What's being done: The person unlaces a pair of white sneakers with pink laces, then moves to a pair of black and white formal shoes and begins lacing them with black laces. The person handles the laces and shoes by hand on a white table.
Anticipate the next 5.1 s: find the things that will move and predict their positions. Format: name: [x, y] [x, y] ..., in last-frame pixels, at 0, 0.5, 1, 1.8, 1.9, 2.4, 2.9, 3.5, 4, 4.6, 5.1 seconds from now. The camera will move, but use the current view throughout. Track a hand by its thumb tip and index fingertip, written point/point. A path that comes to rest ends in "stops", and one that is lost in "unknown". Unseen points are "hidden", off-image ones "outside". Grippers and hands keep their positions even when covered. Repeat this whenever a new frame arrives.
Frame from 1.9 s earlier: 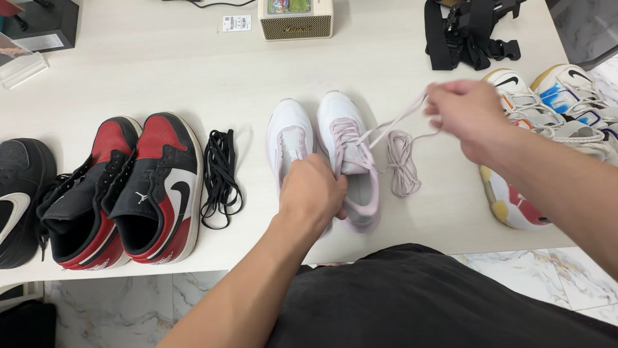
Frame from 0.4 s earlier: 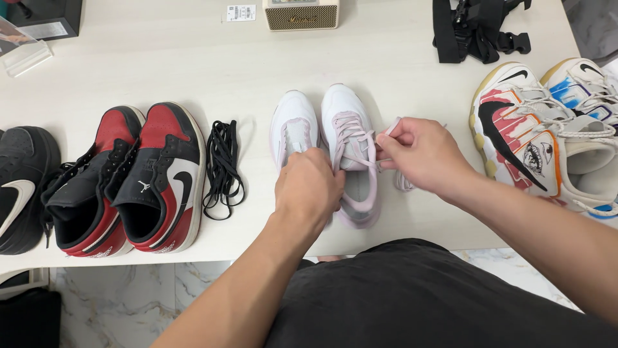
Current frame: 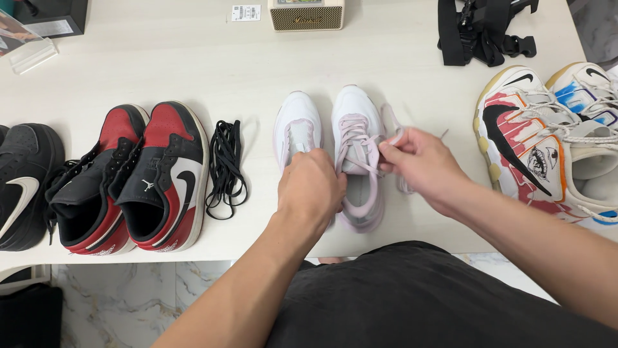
pink shoelace: [369, 139] [363, 141] [367, 137] [362, 131] [362, 132] [358, 134] [352, 135] [347, 135] [345, 136] [338, 134] [346, 134]
left hand: [341, 175]/[333, 189] [348, 174]/[335, 184] [342, 173]/[331, 185] [341, 146]/[331, 157] [342, 140]/[329, 145] [348, 143]/[324, 157] [332, 149]/[317, 135] [324, 124]/[289, 126] [306, 121]/[283, 125] [280, 97]/[254, 99] [333, 149]/[315, 155]
right hand: [383, 146]/[387, 152] [374, 144]/[388, 147] [393, 123]/[399, 124] [372, 160]/[381, 155] [364, 169]/[381, 150] [363, 193]/[361, 141] [363, 194]/[358, 143] [364, 195]/[361, 143] [364, 196]/[359, 144] [361, 195]/[360, 145] [358, 194]/[357, 142]

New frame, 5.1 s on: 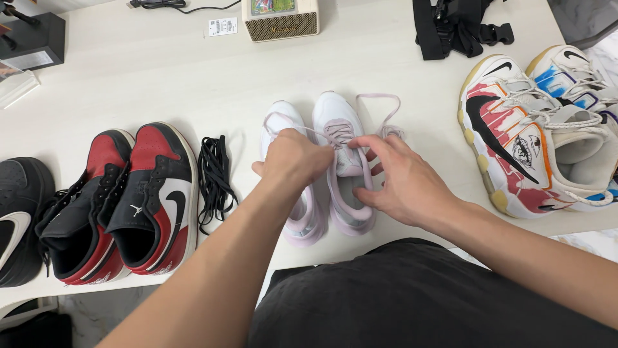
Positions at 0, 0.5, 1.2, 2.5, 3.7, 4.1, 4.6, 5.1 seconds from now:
left hand: [326, 151]/[309, 158] [313, 151]/[302, 148] [327, 154]/[312, 157] [331, 151]/[314, 156] [325, 168]/[318, 165] [329, 168]/[323, 163] [332, 171]/[327, 161] [334, 172]/[325, 162]
right hand: [352, 196]/[348, 144] [348, 194]/[348, 145] [336, 159]/[349, 167] [342, 157]/[346, 160] [343, 164]/[349, 162] stops

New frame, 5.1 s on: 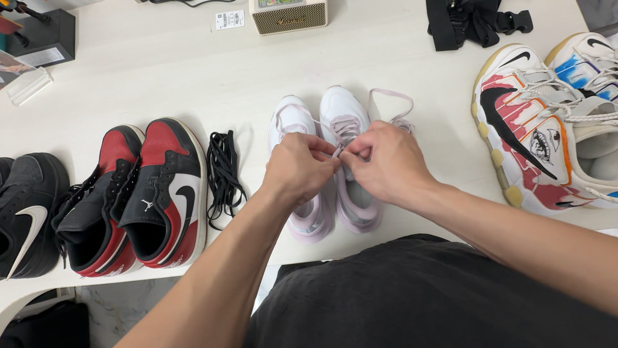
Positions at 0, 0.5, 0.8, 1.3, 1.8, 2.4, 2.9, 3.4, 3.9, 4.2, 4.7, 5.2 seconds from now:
left hand: [338, 164]/[329, 154] [333, 160]/[331, 159] [333, 159]/[330, 159] [330, 157]/[331, 161] [294, 104]/[289, 107] [335, 161]/[321, 158] [335, 161]/[329, 162] [338, 166]/[326, 171] [328, 161]/[323, 164] [327, 158]/[324, 165] [330, 161]/[320, 168] [332, 164]/[318, 172]
right hand: [345, 157]/[351, 158] [349, 161]/[353, 153] [343, 159]/[354, 161] [348, 154]/[351, 163] [349, 157]/[348, 162] [351, 150]/[350, 128] [359, 138]/[362, 137] [364, 144]/[370, 141] [359, 140]/[362, 143] [362, 140]/[365, 141] [359, 143]/[365, 143] [365, 133]/[374, 144]

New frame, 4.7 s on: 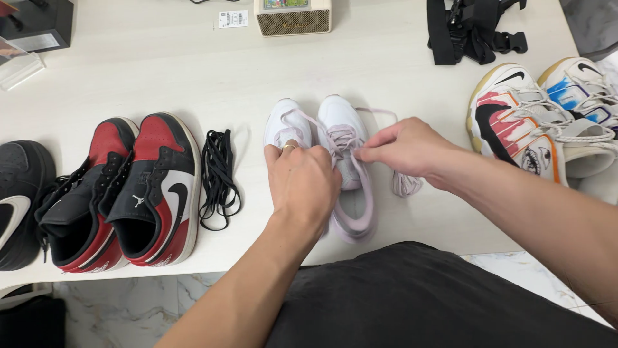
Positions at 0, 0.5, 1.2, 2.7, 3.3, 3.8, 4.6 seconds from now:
pink shoelace: [345, 141] [352, 142] [361, 145] [367, 143] [371, 144] [360, 142] [367, 140]
right hand: [362, 153]/[366, 153] [368, 143]/[376, 154] [407, 115]/[412, 133] [403, 122]/[415, 143] [435, 96]/[431, 106] [365, 143]/[367, 152] [404, 126]/[406, 141]

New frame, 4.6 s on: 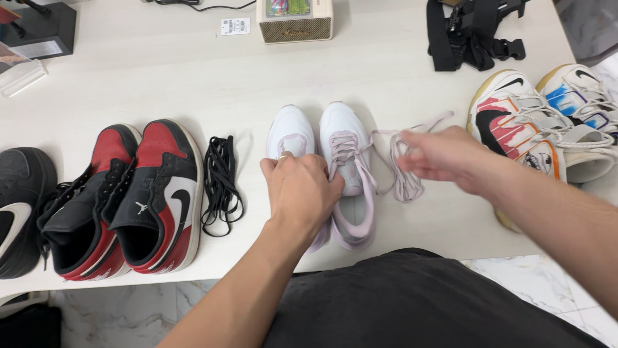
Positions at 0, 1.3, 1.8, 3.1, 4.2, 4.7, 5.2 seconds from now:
pink shoelace: [365, 146] [357, 148] [354, 143] [346, 152] [353, 143] [352, 142] [341, 142]
left hand: [338, 175]/[323, 186] [339, 156]/[326, 158] [332, 145]/[313, 138] [300, 137]/[292, 140] [334, 145]/[312, 156] [335, 152]/[327, 157] [229, 109]/[220, 117]
right hand: [400, 132]/[402, 147] [363, 175]/[377, 161] [362, 175]/[382, 181] [365, 182]/[385, 189] [367, 174]/[381, 198] [366, 174]/[380, 197] [371, 173]/[380, 195]

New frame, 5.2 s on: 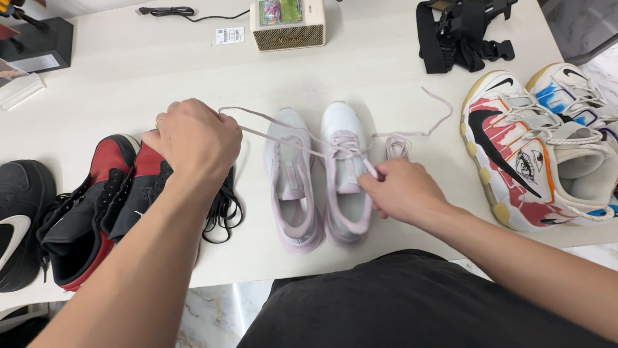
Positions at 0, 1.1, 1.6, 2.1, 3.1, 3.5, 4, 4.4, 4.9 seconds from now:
pink shoelace: [333, 146] [339, 151] [339, 152] [344, 148] [341, 145] [351, 142] [355, 149] [350, 152] [372, 144]
left hand: [220, 117]/[211, 125] [325, 157]/[322, 159] [298, 133]/[298, 135] [338, 162]/[323, 165] [326, 167]/[319, 166] [328, 164]/[320, 166] [326, 165]/[319, 164] [324, 168]/[318, 174] [321, 170]/[315, 172]
right hand: [363, 177]/[373, 198] [339, 165]/[339, 154] [340, 164]/[341, 158] [363, 156]/[358, 154] [345, 124]/[346, 118] [362, 119]/[370, 118] [374, 133]/[381, 131] [357, 158]/[361, 162] [414, 98]/[438, 90]

